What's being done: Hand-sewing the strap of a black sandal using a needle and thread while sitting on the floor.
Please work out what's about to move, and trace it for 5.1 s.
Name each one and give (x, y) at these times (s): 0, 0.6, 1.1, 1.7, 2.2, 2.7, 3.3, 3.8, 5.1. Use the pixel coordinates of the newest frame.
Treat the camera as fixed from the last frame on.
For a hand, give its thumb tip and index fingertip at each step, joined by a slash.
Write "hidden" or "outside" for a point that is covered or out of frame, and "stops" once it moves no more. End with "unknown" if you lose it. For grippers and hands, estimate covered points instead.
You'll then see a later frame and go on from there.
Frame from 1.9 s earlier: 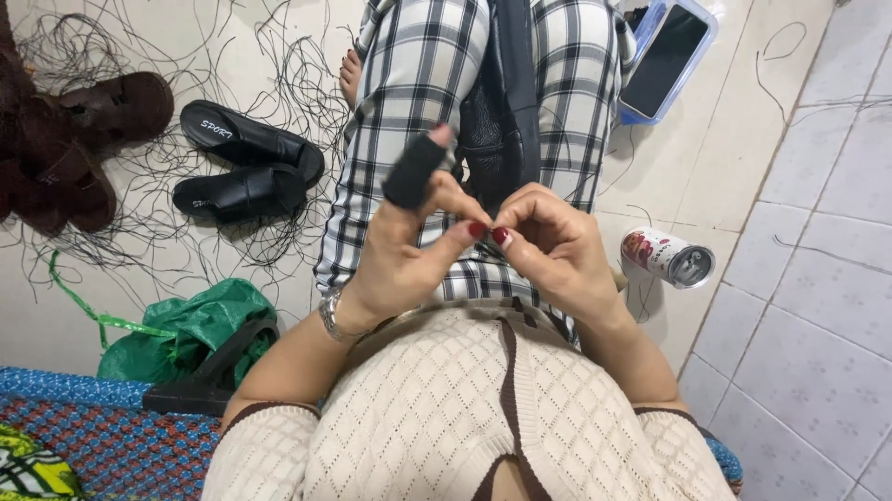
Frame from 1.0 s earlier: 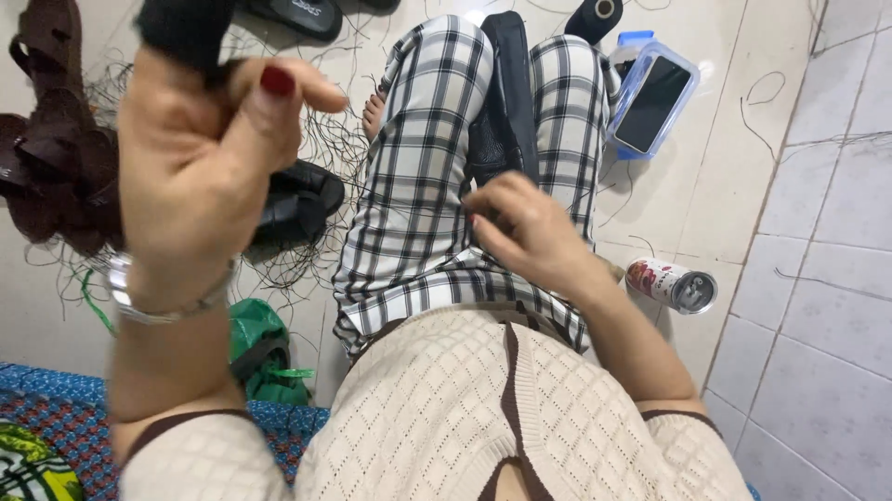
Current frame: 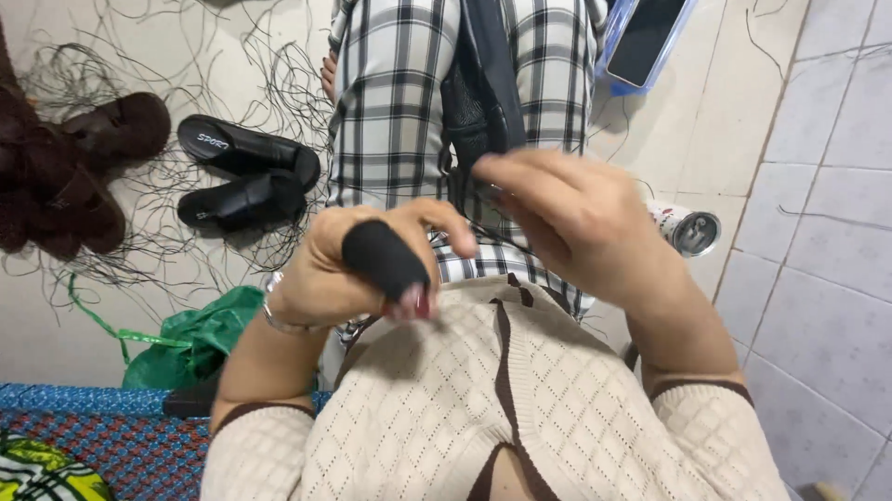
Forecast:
wooden-handled sewing awl: (587, 236) (587, 236) (540, 203) (558, 206) (574, 208) (556, 208) (553, 206) (528, 190) hidden
black sewing thread: hidden hidden (492, 198) hidden hidden (514, 202) (506, 202) hidden hidden
left hand: (411, 303)/(419, 300) (325, 317)/(331, 296) (479, 201)/(479, 183) (489, 197)/(487, 183) (501, 197)/(496, 185) (500, 197)/(498, 187) (496, 197)/(493, 187) (490, 199)/(487, 188) (152, 199)/(136, 131)
right hand: (492, 210)/(490, 189) (403, 245)/(376, 241) (540, 215)/(534, 199) (558, 230)/(537, 200) (564, 223)/(537, 195) (553, 211)/(532, 191) (547, 207)/(531, 194) (533, 204)/(526, 194) unknown

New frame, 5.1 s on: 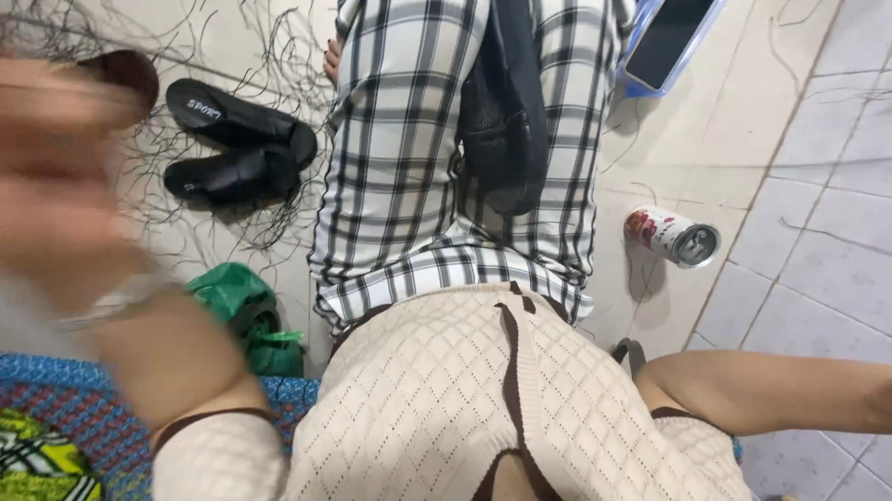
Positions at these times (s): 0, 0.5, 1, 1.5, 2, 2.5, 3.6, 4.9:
wooden-handled sewing awl: hidden (707, 170) (704, 157) (701, 147) (699, 137) (636, 143) hidden hidden
black sewing thread: hidden hidden hidden (451, 201) (425, 157) (418, 169) hidden hidden
left hand: (120, 191)/(103, 111) (382, 157)/(384, 167) (25, 73)/outside (437, 220)/(416, 223) (256, 171)/(236, 201) (248, 186)/(240, 180) (156, 128)/(111, 148) (519, 163)/(501, 166)

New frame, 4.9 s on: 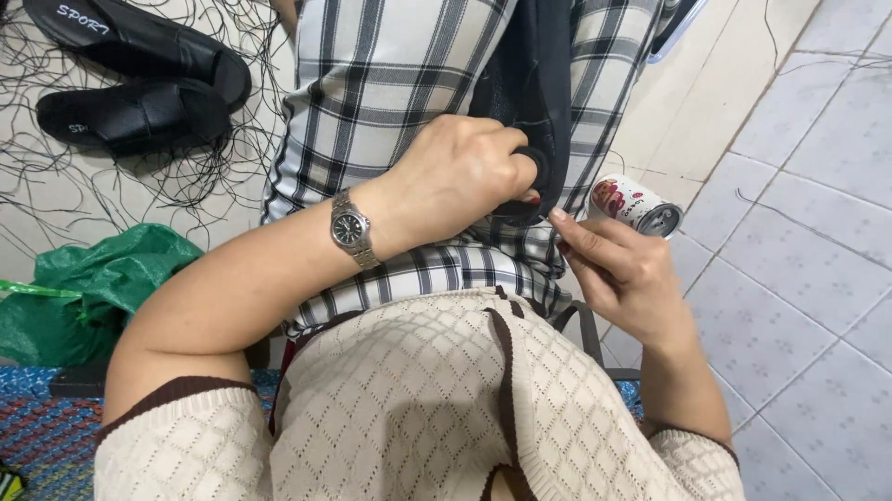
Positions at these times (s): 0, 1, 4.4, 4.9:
black slide sandal: (527, 77) (514, 113) stops
wooden-handled sewing awl: hidden (527, 234) (580, 246) (583, 253)
left hand: (535, 178)/(511, 177) (476, 264)/(434, 267) outside (489, 233)/(473, 248)
right hand: (569, 244)/(548, 216) (537, 266)/(529, 240) (567, 256)/(546, 230) (586, 275)/(542, 221)

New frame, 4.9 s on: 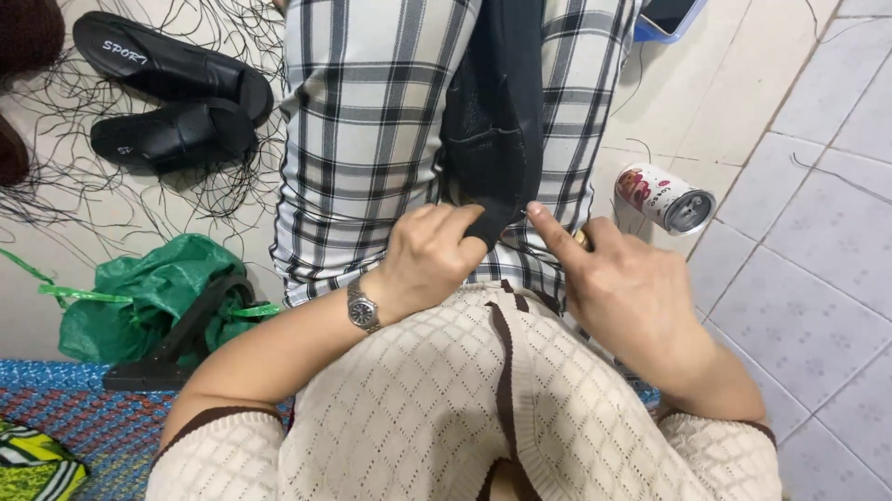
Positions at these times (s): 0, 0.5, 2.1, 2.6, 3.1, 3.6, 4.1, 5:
wooden-handled sewing awl: (578, 238) (556, 235) (591, 240) (584, 235) (576, 230) (569, 226) (703, 212) (563, 221)
black sewing thread: hidden hidden (525, 243) (489, 232) (500, 222) (510, 214) hidden hidden
left hand: (482, 221)/(466, 237) (475, 229)/(464, 241) (513, 221)/(511, 194) (480, 260)/(487, 228) (400, 223)/(396, 173) (493, 195)/(454, 213) (58, 126)/(32, 146) (466, 216)/(462, 245)
right hand: (584, 261)/(534, 207) (549, 236)/(521, 215) (538, 254)/(543, 251) (503, 250)/(497, 240) (804, 243)/(836, 227) (517, 218)/(519, 225) (663, 217)/(678, 184) (561, 239)/(524, 200)

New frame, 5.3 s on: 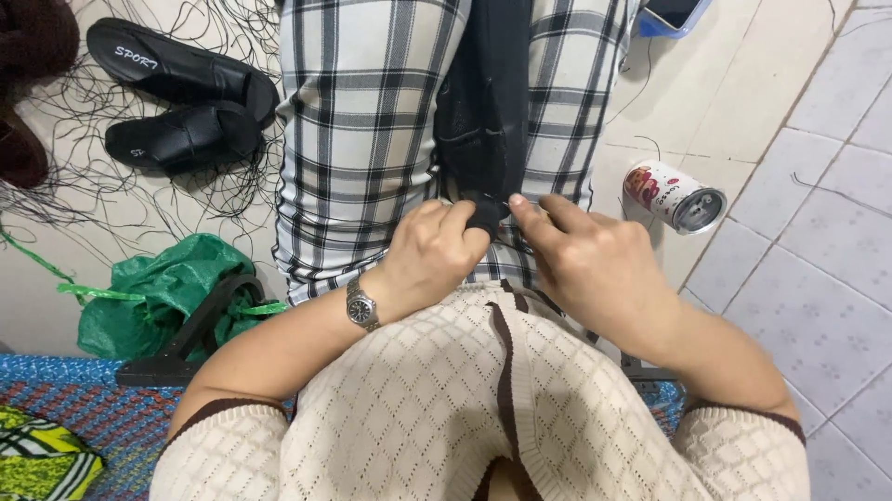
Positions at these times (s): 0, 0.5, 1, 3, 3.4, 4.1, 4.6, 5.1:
wooden-handled sewing awl: (549, 218) (530, 215) (609, 249) (573, 272) (571, 253) (568, 221) (543, 204) (518, 203)
black sewing thread: hidden hidden (532, 243) (507, 246) hidden hidden hidden hidden
left hand: (466, 214)/(460, 245) (472, 263)/(487, 256) (498, 230)/(494, 211) (486, 232)/(456, 238) (4, 148)/outside (492, 215)/(467, 232) (474, 209)/(464, 236) (456, 255)/(454, 240)
right hand: (553, 240)/(517, 197) (558, 227)/(541, 207) (586, 264)/(575, 233) (513, 266)/(507, 268) (576, 237)/(548, 209) (579, 241)/(526, 187) (560, 230)/(507, 187) (549, 220)/(543, 207)

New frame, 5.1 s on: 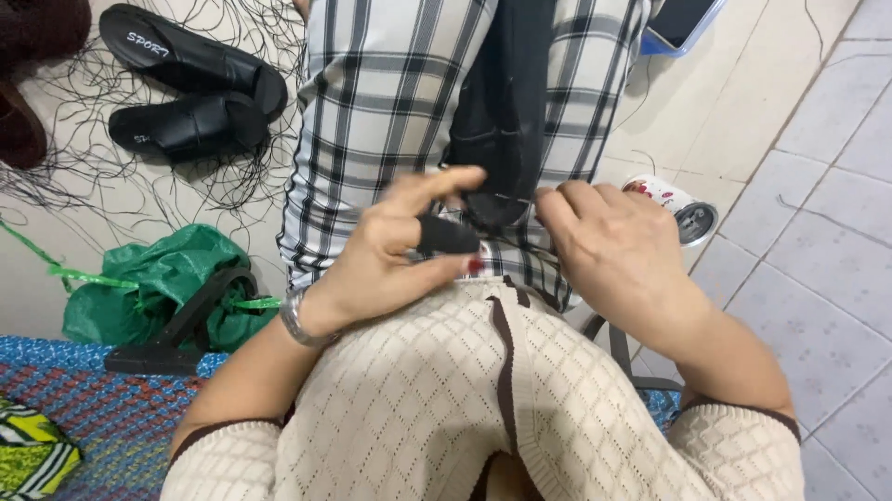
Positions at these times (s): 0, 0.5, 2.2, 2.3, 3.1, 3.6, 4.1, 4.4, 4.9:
black slide sandal: (502, 103) (501, 96) (504, 95) (503, 95) (483, 82) (489, 84) (500, 110) (503, 108) (499, 96)
wooden-handled sewing awl: (530, 202) (554, 205) hidden (594, 215) (535, 224) (531, 226) (559, 220) (575, 216) (555, 217)
left hand: (470, 248)/(469, 233) (513, 235)/(488, 222) (496, 214)/(449, 235) (496, 206)/(456, 224) (479, 192)/(474, 192) (486, 183)/(480, 189) (341, 243)/(312, 248) (482, 189)/(474, 180) (485, 166)/(476, 160)
right hand: (560, 220)/(554, 207) (570, 229)/(544, 207) (715, 191)/(711, 179) (551, 214)/(555, 197) (518, 205)/(551, 144) (508, 204)/(539, 156) (573, 243)/(589, 183) (575, 227)/(539, 194) (520, 213)/(566, 177)

